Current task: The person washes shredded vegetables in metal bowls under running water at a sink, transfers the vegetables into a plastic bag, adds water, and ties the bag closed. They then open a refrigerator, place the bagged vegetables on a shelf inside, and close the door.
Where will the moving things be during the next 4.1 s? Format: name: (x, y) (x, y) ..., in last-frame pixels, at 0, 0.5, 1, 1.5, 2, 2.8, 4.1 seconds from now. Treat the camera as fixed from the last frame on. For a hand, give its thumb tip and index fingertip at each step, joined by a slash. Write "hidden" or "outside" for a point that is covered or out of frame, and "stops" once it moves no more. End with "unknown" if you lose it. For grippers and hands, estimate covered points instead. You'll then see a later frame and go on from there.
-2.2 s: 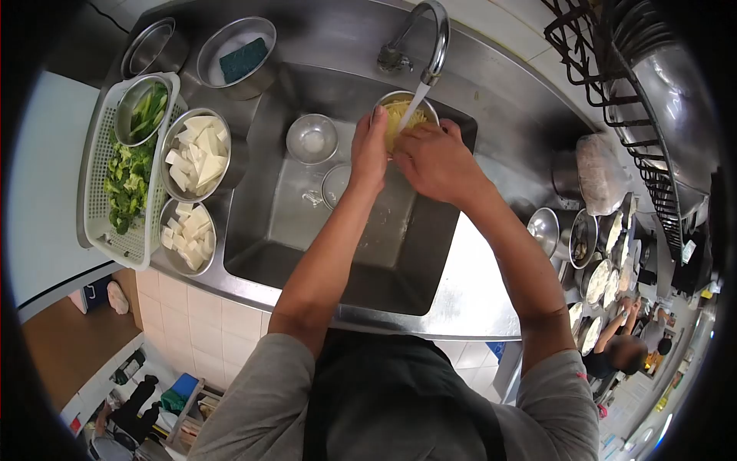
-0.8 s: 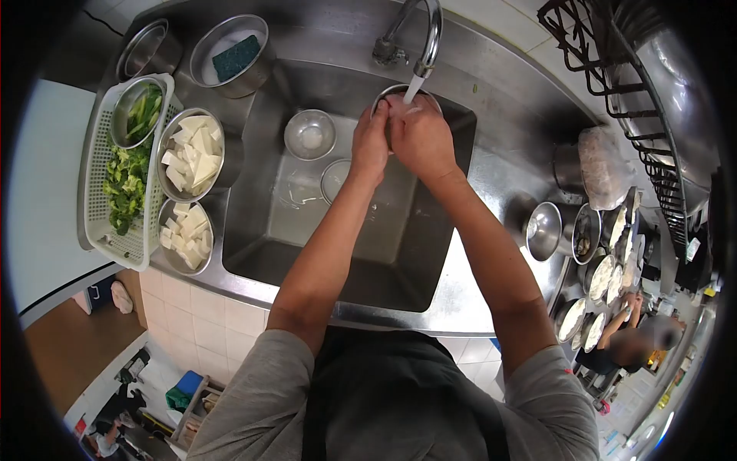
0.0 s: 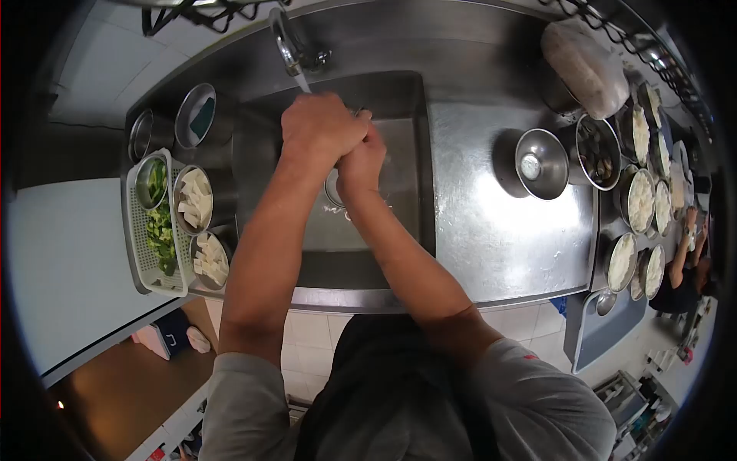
steel container of yellow shredded vegetables: (349, 129) (365, 131) (336, 141) (333, 186) (337, 130) (336, 122) (327, 137)
left hand: (367, 115)/(328, 114) (386, 126)/(348, 128) (388, 139)/(355, 126) (307, 187)/(328, 177) (305, 124)/(318, 124) (314, 119)/(324, 114) (308, 143)/(313, 134)
right hand: (353, 113)/(339, 125) (372, 117)/(355, 119) (354, 128)/(350, 123) (323, 207)/(323, 189) (296, 102)/(293, 103) (330, 100)/(322, 100) (313, 63)/(311, 58)

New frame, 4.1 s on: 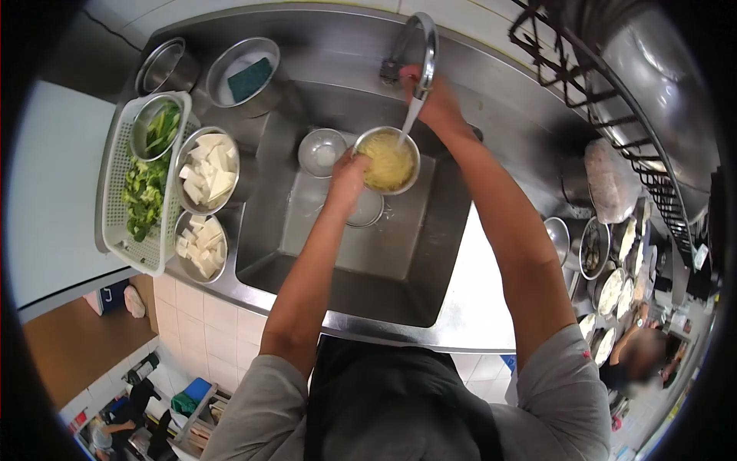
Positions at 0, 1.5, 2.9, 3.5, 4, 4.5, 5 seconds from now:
steel container of yellow shredded vegetables: (386, 160) (410, 272) outside (514, 458) (536, 455) (549, 454) (554, 450)
left hand: (367, 160)/(369, 150) (391, 247)/(396, 231) outside (526, 450)/(520, 443) (546, 449)/(539, 442) (557, 446)/(549, 444) (561, 443)/(555, 438)
right hand: (407, 82)/(405, 74) (381, 331)/(399, 306) outside outside outside outside (554, 455)/(557, 453)

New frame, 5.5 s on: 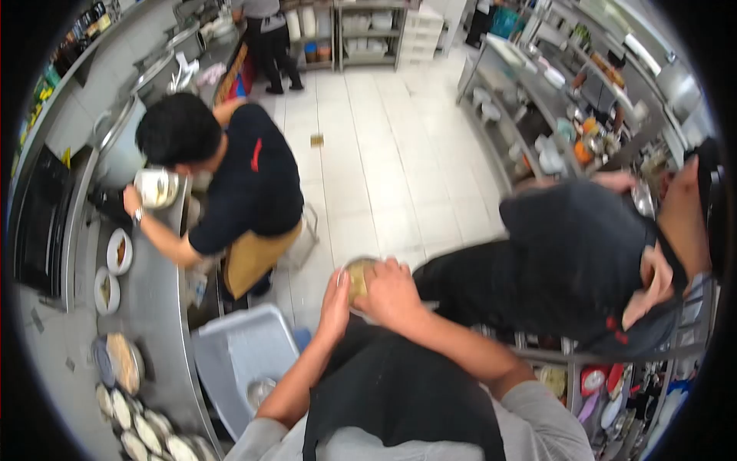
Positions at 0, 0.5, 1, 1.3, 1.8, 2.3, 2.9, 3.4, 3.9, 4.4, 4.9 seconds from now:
steel container of yellow shredded vegetables: (364, 282) (345, 172) (359, 88) (371, 63) (418, 31) (474, 23) (513, 31) (526, 3) (532, 1) (535, 3) (535, 7)
left hand: (344, 273)/(349, 266) (323, 159)/(331, 167) (344, 77)/(352, 88) (358, 51)/(367, 62) (409, 22)/(415, 35) (466, 24)/(480, 31) (504, 29)/(506, 29) (521, 5)/(520, 3) (533, 4)/(530, 2) (537, 1)/(536, 1) (535, 5)/(536, 6)
right hand: (360, 299)/(371, 276) (345, 124)/(360, 115) (375, 69)/(381, 66) (394, 65)/(392, 56) (418, 38)/(424, 36) (471, 31)/(477, 30) (510, 36)/(515, 36) (524, 17)/(535, 16) (530, 34)/(540, 36) (534, 39)/(540, 42) (536, 44)/(540, 47)

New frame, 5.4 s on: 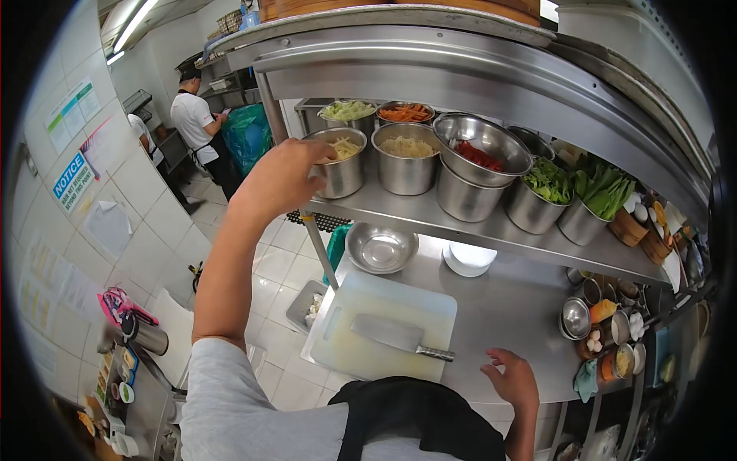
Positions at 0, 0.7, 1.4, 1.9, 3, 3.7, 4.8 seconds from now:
steel bowl of red sliced vegetables: (481, 149) (483, 148) (330, 134) (334, 122) (334, 122) hidden hidden
empty steel bowl: (575, 318) (575, 318) (575, 318) (575, 318) (575, 318) (577, 319) outside
left hand: (320, 183)/(330, 155) (472, 179)/(453, 153) (324, 168)/(302, 131) (385, 197)/(374, 147) (450, 380)/(465, 361) (483, 401)/(486, 388) (530, 413)/(534, 386)
right hand: (485, 369)/(492, 353) (485, 388)/(493, 373) (477, 388)/(484, 374) (480, 396)/(485, 383) (498, 419)/(504, 410) (578, 327)/(568, 333) outside

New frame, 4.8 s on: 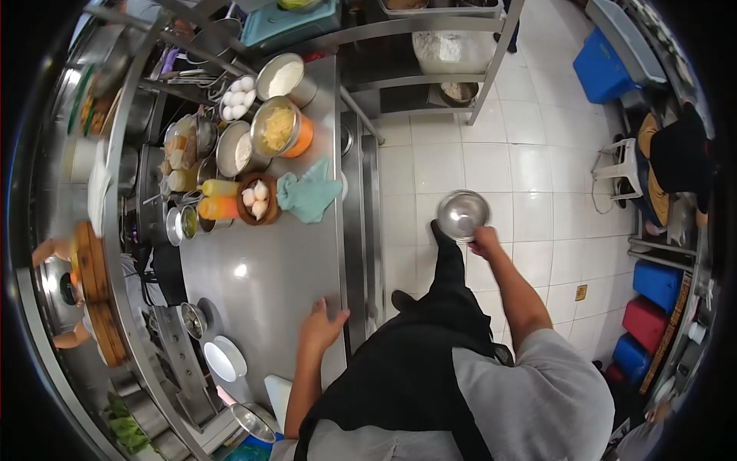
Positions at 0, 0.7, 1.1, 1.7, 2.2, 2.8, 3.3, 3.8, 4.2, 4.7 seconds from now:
teal cleaning cloth: (307, 191) (307, 191) (307, 191) (313, 252) (233, 287) (290, 240) hidden hidden hidden hidden
left hand: (348, 314)/(318, 300) (357, 310)/(322, 300) (350, 310)/(330, 298) (321, 252)/(307, 247) (234, 282)/(229, 287) (281, 231)/(254, 233) (526, 317)/(530, 300) (557, 323)/(549, 315) (638, 307)/(633, 306) (613, 338)/(610, 326)
right hand: (471, 229)/(470, 233) (375, 189)/(378, 189) (529, 235)/(534, 239) (523, 327)/(522, 323) (532, 345)/(532, 345) (528, 360)/(527, 359) (510, 402)/(503, 407) (528, 406)/(522, 404) (533, 421)/(527, 419) (545, 424)/(542, 420)

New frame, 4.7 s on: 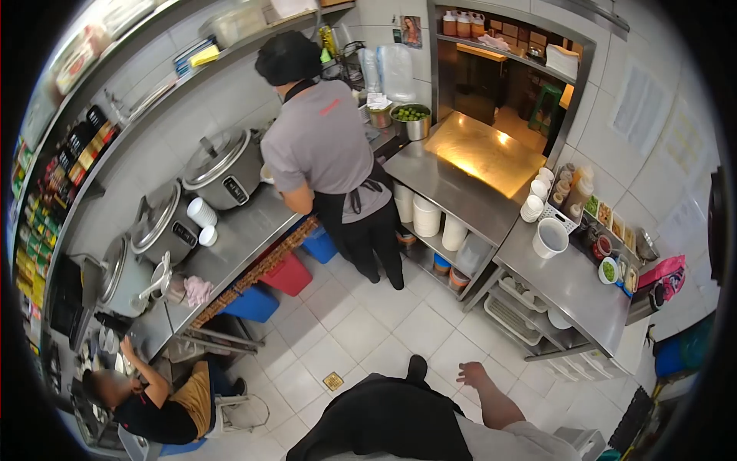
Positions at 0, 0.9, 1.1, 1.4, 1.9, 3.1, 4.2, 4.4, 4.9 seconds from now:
clear plastic bag: (396, 73) (396, 73) (396, 73) (396, 73) (396, 73) (397, 71) (389, 64) outside (520, 128)
left hand: (317, 431)/(316, 435) (290, 335)/(301, 344) (295, 323)/(305, 332) (315, 309)/(323, 318) (388, 270)/(385, 281) (437, 70)/(424, 72) (398, 15)/(394, 18) (450, 9)/(446, 5) (571, 156)/(575, 150)
right hand: (457, 368)/(457, 370) (452, 335)/(455, 340) (455, 340)/(458, 345) (458, 348)/(459, 354) (489, 333)/(489, 334) (505, 307)/(504, 312) (508, 306)/(509, 315) (500, 329)/(500, 338) (502, 337)/(499, 342)

